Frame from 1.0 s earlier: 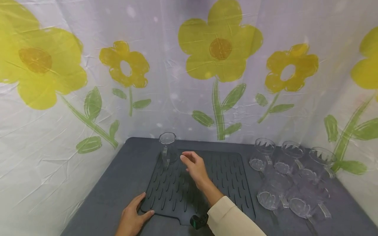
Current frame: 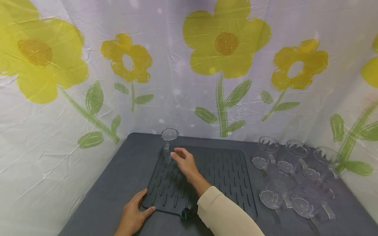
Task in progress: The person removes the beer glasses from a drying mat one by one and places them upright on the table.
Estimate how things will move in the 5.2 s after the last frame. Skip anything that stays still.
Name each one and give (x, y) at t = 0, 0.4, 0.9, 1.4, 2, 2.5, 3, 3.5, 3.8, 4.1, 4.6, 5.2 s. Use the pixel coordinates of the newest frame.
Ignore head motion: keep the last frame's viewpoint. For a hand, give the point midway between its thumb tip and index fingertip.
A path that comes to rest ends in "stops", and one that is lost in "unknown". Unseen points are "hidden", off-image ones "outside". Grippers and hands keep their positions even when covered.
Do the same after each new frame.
clear beer mug with handle: (170, 144) (170, 144) (170, 143) (170, 143) (170, 142) (172, 142) (173, 143) (178, 145) (183, 148) (190, 153) (206, 162) (221, 171)
right hand: (170, 151) (167, 151) (164, 152) (162, 153) (159, 151) (163, 151) (165, 153) (172, 156) (177, 160) (185, 167) (201, 177) (218, 185)

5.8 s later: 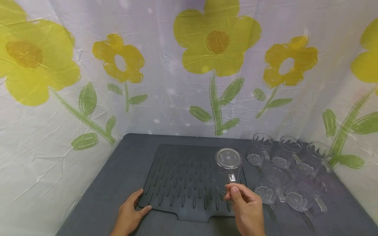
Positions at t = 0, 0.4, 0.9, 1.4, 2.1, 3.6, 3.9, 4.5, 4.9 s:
clear beer mug with handle: (227, 172) (232, 170) (234, 171) (233, 175) (227, 178) (217, 176) stops
left hand: (144, 197) (145, 194) (155, 188) (170, 181) (188, 175) (193, 177) (193, 178) (195, 183) (197, 185)
right hand: (225, 187) (227, 191) (227, 191) (222, 198) (214, 202) (227, 192) (232, 188) (227, 185) (216, 192)

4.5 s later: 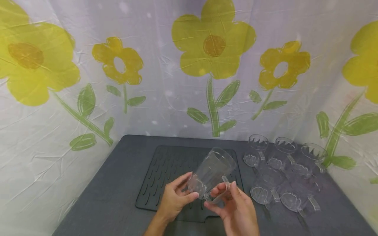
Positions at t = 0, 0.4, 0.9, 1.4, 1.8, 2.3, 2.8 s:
clear beer mug with handle: (211, 172) (212, 175) (215, 173) (229, 166) (251, 157) (279, 154) hidden
left hand: (192, 182) (194, 185) (188, 181) (172, 180) (162, 181) (151, 183) unknown
right hand: (223, 184) (212, 190) (213, 191) (230, 186) (255, 179) (285, 176) unknown

